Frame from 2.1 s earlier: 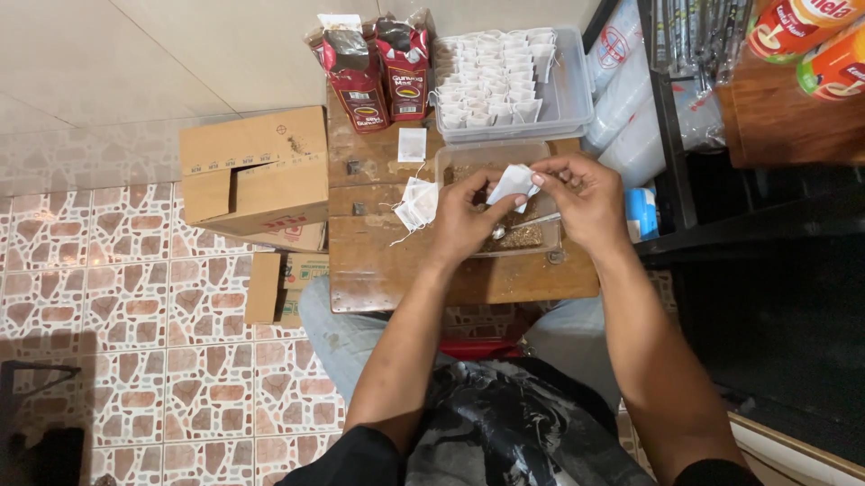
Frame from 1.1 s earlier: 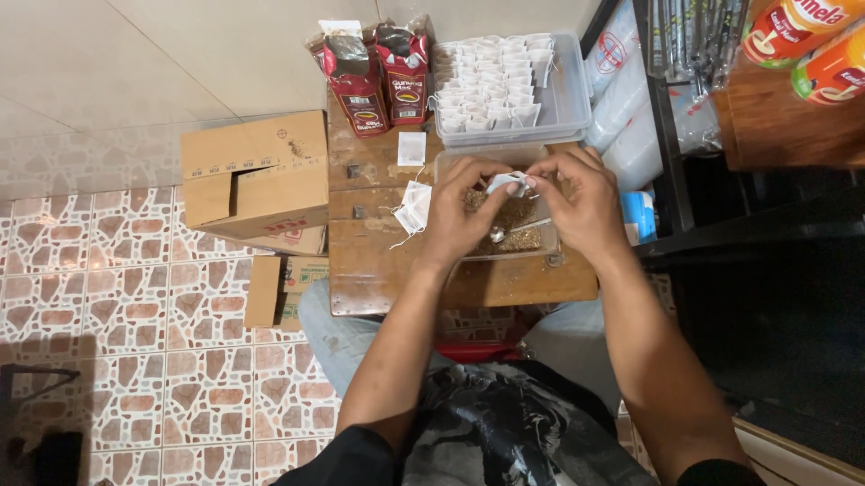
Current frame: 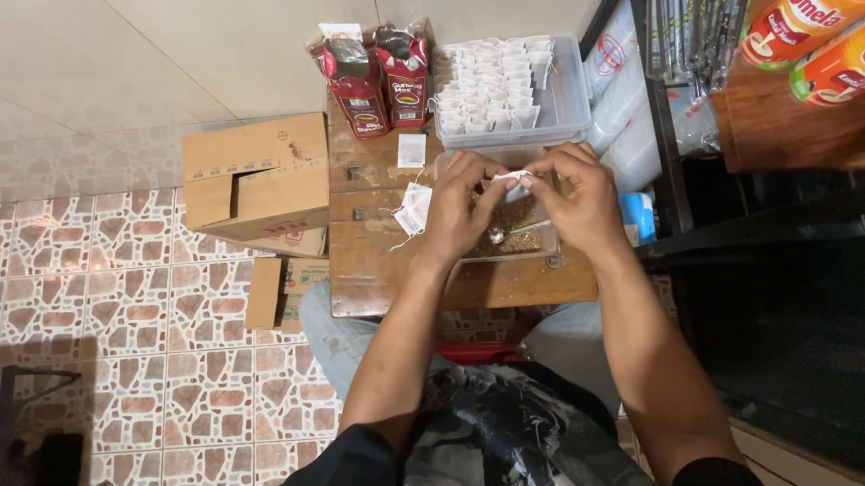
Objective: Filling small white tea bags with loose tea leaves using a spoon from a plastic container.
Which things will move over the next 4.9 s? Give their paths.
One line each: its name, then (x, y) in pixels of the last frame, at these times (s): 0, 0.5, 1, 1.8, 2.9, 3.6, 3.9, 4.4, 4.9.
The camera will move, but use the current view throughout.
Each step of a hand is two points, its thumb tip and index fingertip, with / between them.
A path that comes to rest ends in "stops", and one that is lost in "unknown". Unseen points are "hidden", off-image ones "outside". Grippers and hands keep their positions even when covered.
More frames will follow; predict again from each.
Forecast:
left hand: (514, 180)/(509, 174) (517, 179)/(509, 178) (516, 182)/(508, 180) (510, 186)/(514, 168) (517, 180)/(512, 173) (539, 200)/(522, 190) (517, 181)/(513, 178) (514, 178)/(511, 182) (518, 183)/(518, 167)
right hand: (525, 180)/(525, 174) (527, 176)/(532, 171) (522, 181)/(522, 173) (526, 182)/(528, 153) (525, 178)/(526, 177) (531, 177)/(534, 176) (526, 179)/(530, 176) (526, 180)/(530, 179) (545, 160)/(546, 154)

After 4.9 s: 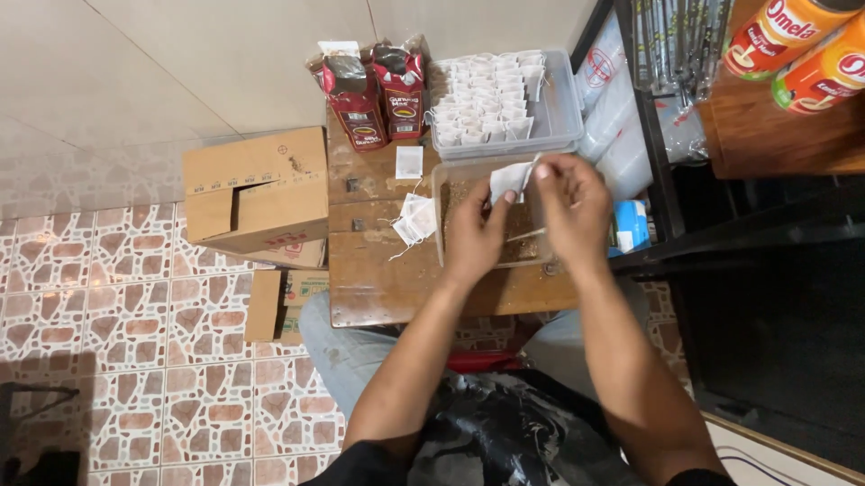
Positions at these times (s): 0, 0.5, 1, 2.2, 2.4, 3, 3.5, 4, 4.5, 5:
white tea bag: (510, 182) (520, 185) (546, 77) hidden hidden hidden hidden (530, 94) stops
white tea bag: hidden hidden hidden (505, 176) (493, 186) (483, 172) (489, 198) (506, 226) (505, 229) (470, 231)
left hand: (514, 193)/(515, 177) (510, 183)/(508, 179) (457, 213)/(453, 203) (467, 182)/(457, 165) (472, 189)/(464, 170) (476, 179)/(459, 167) (501, 204)/(484, 202) (529, 249)/(521, 194) (514, 232)/(508, 219) (500, 222)/(476, 220)
right hand: (540, 170)/(541, 164) (523, 181)/(523, 174) (558, 74)/(557, 70) (531, 156)/(526, 151) (514, 182)/(504, 179) (494, 172)/(498, 156) (504, 206)/(508, 177) (521, 222)/(514, 225) (516, 249)/(512, 241) (547, 231)/(562, 219)

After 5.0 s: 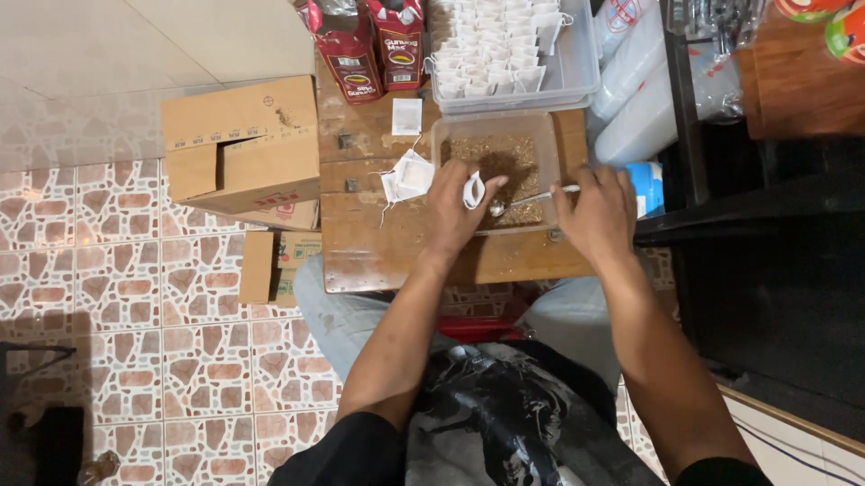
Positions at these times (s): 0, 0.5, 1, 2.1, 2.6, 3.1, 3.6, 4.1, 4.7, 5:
white tea bag: (473, 190) (450, 186) (446, 189) (497, 185) (481, 183) (458, 185) (463, 184) (492, 182) (497, 183) (491, 178)
metal spoon: (532, 198) (531, 202) (523, 201) (539, 175) (553, 171) (522, 202) (545, 194) (558, 171) (532, 173) (545, 167)
left hand: (506, 181)/(480, 179) (476, 166)/(456, 176) (468, 171)/(449, 181) (496, 186)/(490, 177) (491, 178)/(478, 183) (473, 173)/(454, 178) (479, 169)/(461, 174) (494, 185)/(488, 174) stops
right hand: (556, 192)/(573, 179) (549, 200)/(553, 192) (544, 197)/(530, 205) (569, 165)/(555, 167) (604, 160)/(582, 166) (545, 197)/(532, 203) (583, 183)/(564, 197) (598, 157)/(579, 171) (556, 158)/(545, 166) (583, 156)/(568, 159)

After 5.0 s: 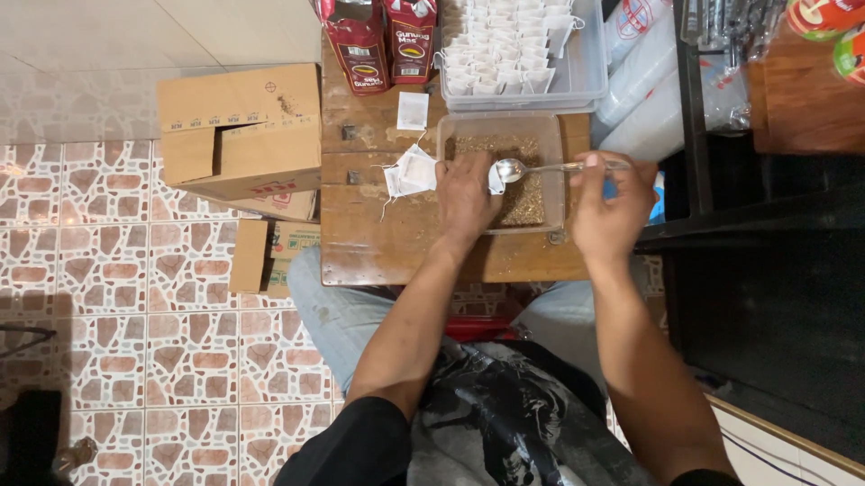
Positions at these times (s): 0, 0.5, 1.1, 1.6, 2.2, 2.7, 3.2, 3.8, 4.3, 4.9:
white tea bag: (496, 177) (466, 172) (462, 174) (495, 179) (504, 182) (484, 176) (469, 180) (489, 174) (507, 179) (501, 181)
metal spoon: (554, 167) (534, 182) (539, 195) (571, 169) (548, 172) (568, 166) (519, 208) (582, 174) (559, 167) (552, 165)
left hand: (492, 184)/(491, 176) (479, 160)/(461, 166) (476, 158)/(460, 166) (503, 174)/(493, 173) (502, 188)/(498, 180) (498, 168)/(487, 171) (482, 165)/(466, 171) (499, 168)/(486, 169) (504, 182)/(500, 174) (492, 189)/(497, 174)
right hand: (592, 159)/(578, 161) (556, 184)/(543, 183) (567, 187)/(549, 196) (609, 162)/(590, 180) (566, 158)/(553, 160) (613, 163)/(596, 163) (545, 203)/(531, 211) (617, 167)/(598, 184) (588, 155)/(575, 161) (584, 155)/(572, 157)

